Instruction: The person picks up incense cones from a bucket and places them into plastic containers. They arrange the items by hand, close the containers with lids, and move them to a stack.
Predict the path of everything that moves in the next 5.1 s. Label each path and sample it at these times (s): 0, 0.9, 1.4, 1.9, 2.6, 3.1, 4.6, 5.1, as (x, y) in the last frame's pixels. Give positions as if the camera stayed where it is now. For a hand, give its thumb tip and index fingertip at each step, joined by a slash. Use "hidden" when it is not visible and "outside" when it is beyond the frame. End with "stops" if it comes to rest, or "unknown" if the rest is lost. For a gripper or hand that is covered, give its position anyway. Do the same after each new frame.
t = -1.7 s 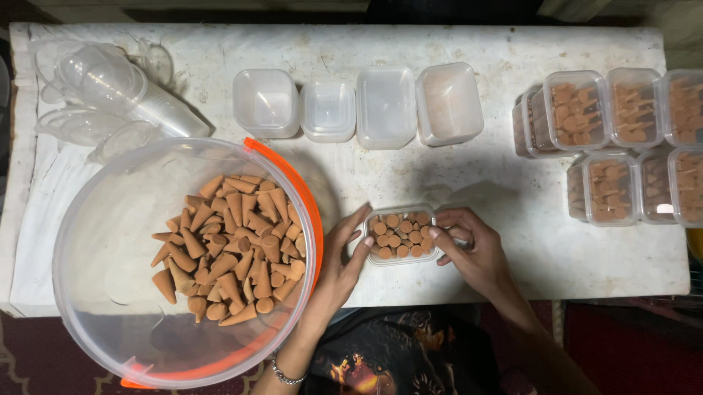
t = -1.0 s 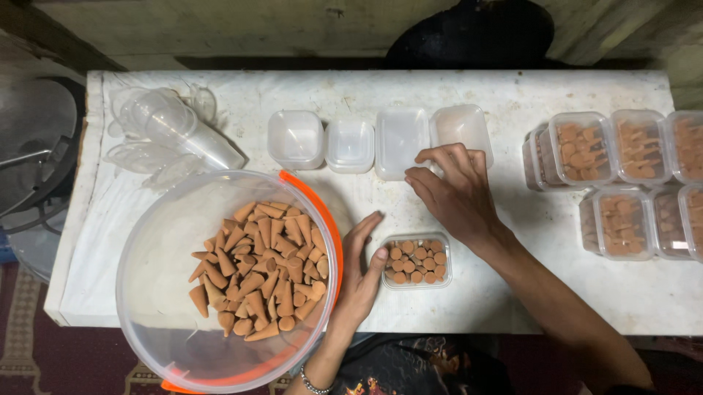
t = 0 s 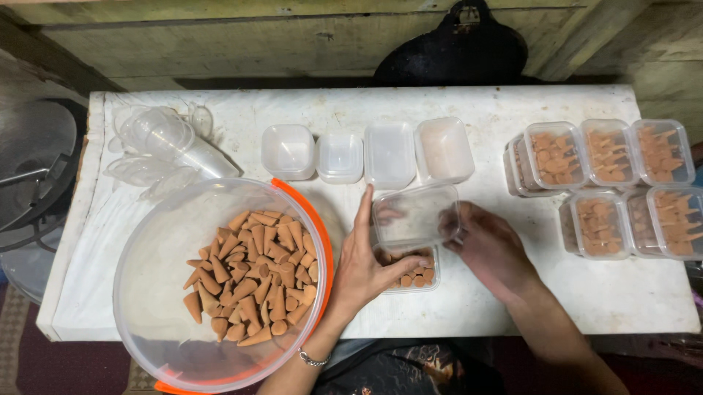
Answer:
clear plastic container filled with incense cones: (409, 269) (409, 269) (409, 269) (409, 269) (407, 267) (409, 266) (412, 274) (442, 280)
clear rectangular plastic lid: (415, 217) (413, 269) (416, 254) (423, 273) (408, 266) (408, 263) (413, 273) (445, 280)
left hand: (428, 264)/(366, 184) (418, 309)/(383, 238) (404, 270)/(380, 275) (431, 323)/(421, 249) (411, 299)/(398, 237) (399, 262)/(401, 230) (385, 264)/(395, 244) (429, 263)/(415, 219)
right hand: (466, 212)/(453, 229) (424, 304)/(427, 241) (431, 270)/(434, 247) (432, 265)/(429, 250) (419, 298)/(416, 238) (413, 281)/(411, 238) (422, 260)/(417, 234) (439, 254)/(428, 235)

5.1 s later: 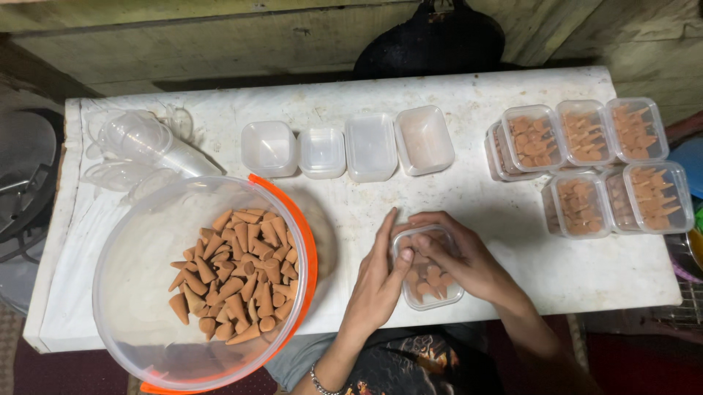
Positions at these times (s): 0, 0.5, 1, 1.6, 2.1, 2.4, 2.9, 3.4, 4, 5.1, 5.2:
clear plastic container filled with incense cones: (427, 268) (404, 259) (416, 260) (412, 264) (407, 272) (421, 283) (406, 301) (411, 305) (413, 278) (414, 254) (414, 257)
clear rectangular plastic lid: (427, 267) (404, 258) (416, 259) (413, 262) (408, 271) (421, 283) (407, 280) (410, 285) (413, 276) (414, 253) (414, 255)
left hand: (409, 250)/(396, 208) (380, 238)/(394, 230) (404, 258)/(386, 218) (398, 254)/(389, 259) (383, 251)/(398, 238) (394, 288)/(401, 236) (364, 302)/(379, 290) (367, 312)/(389, 299) (386, 332)/(392, 257) (422, 291)/(410, 237) (417, 294)/(409, 239)
right hand: (420, 241)/(409, 223) (426, 233)/(413, 220) (418, 250)/(420, 227) (422, 247)/(431, 235) (429, 250)/(410, 229) (433, 250)/(400, 247) (462, 263)/(421, 247) (458, 304)/(432, 295) (436, 268)/(413, 249) (415, 280)/(424, 243) (417, 280)/(421, 243)

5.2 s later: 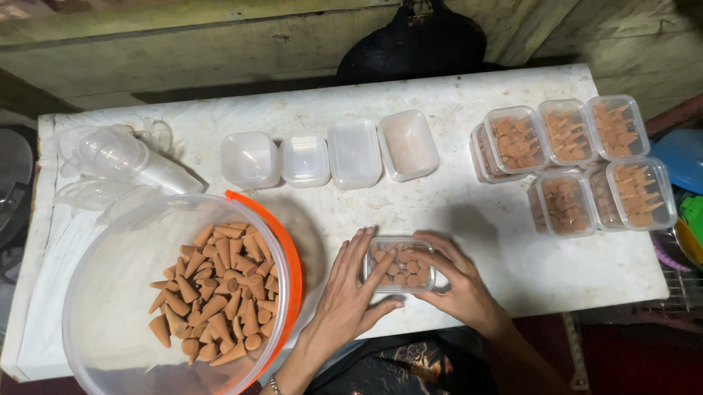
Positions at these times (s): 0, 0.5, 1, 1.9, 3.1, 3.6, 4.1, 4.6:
clear plastic container filled with incense cones: (401, 266) (397, 267) (428, 262) (586, 210) (582, 202) stops
clear rectangular plastic lid: (401, 264) (397, 266) (428, 261) (588, 209) (583, 202) stops
left hand: (406, 303)/(395, 248) (381, 280)/(366, 247) (424, 247)/(417, 217) (570, 218)/(557, 183) (574, 202)/(560, 173) (584, 242)/(544, 182) (566, 235)/(556, 182) (578, 214)/(546, 159)
right hand: (406, 288)/(408, 251) (417, 288)/(408, 253) (406, 295)/(444, 267) (565, 236)/(612, 225) (557, 227)/(596, 218) (686, 248)/(689, 227) (662, 220)/(639, 210) outside

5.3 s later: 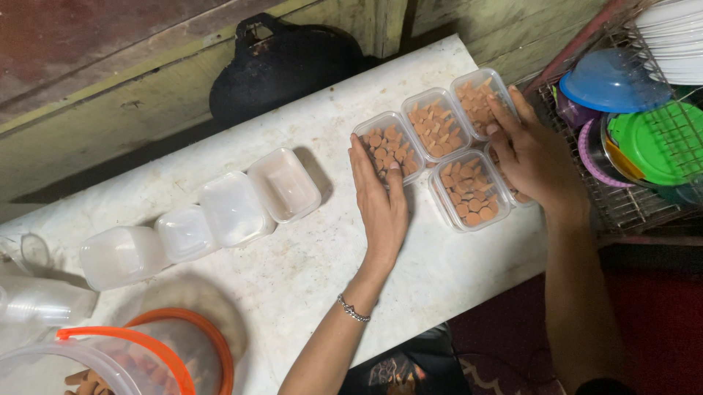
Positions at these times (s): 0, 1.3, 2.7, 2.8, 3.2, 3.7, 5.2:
left hand: (390, 166)/(352, 138) (437, 94)/(442, 106) (464, 89)/(460, 97) (460, 88)/(461, 95) (483, 96)/(485, 56) (484, 134)/(491, 102) (283, 244)/(246, 207)
right hand: (493, 128)/(489, 97) (527, 199)/(536, 194) (541, 185)/(540, 180) (543, 183)/(539, 182) (543, 186)/(582, 166) (482, 193)/(514, 158) (301, 190)/(306, 188)

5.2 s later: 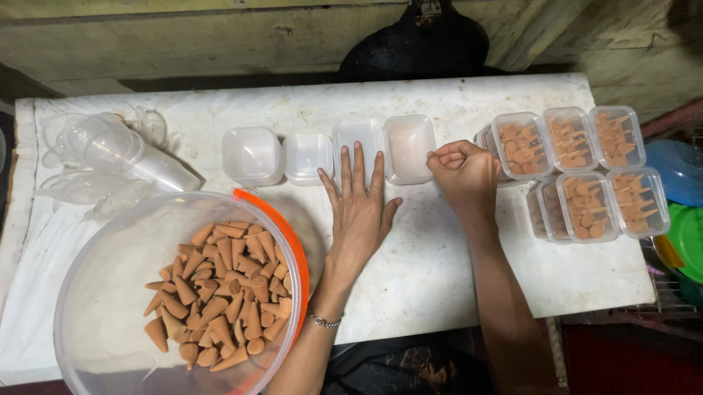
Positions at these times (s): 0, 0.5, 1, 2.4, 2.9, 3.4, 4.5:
empty clear rectangular plastic container: (410, 148) (419, 141) (422, 260) (404, 268) (389, 263) stops
left hand: (398, 200)/(381, 154) (424, 237)/(366, 150) (419, 293)/(398, 222) (380, 268)/(372, 228) (360, 266)/(378, 261) (383, 275)/(368, 235) (376, 286)/(360, 227)
right hand: (432, 158)/(437, 157) (449, 152)/(449, 148) (441, 244)/(429, 225) (399, 288)/(434, 247) (411, 246)/(403, 261) (407, 260)/(402, 243) (408, 285)/(408, 227)

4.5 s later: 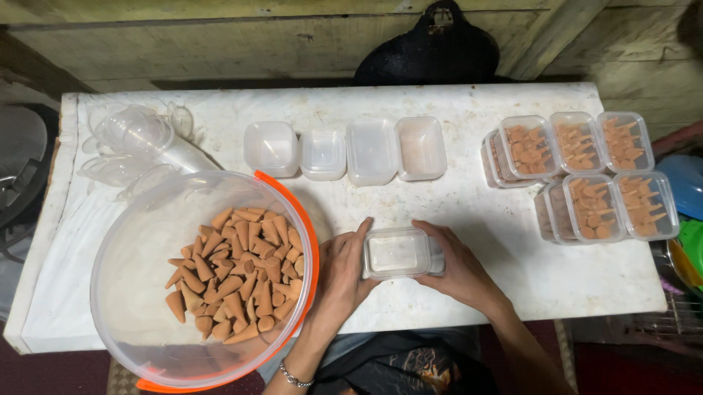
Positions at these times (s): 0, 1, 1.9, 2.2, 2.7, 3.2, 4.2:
brown incense cone: hidden hidden hidden hidden (226, 240) (271, 232) (413, 242)
brown incense cone: hidden hidden hidden hidden hidden (219, 268) (387, 257)
left hand: (381, 278)/(367, 219) (176, 305)/(180, 272) (224, 269)/(216, 254) (215, 304)/(207, 282) (198, 271)/(199, 287) (231, 284)/(183, 302) (383, 264)/(386, 263)
right hand: (412, 278)/(415, 222) (256, 259)/(243, 253) (293, 226)/(290, 236) (284, 219)/(283, 232) (243, 238)/(245, 232) (295, 237)/(296, 228) (428, 254)/(419, 242)

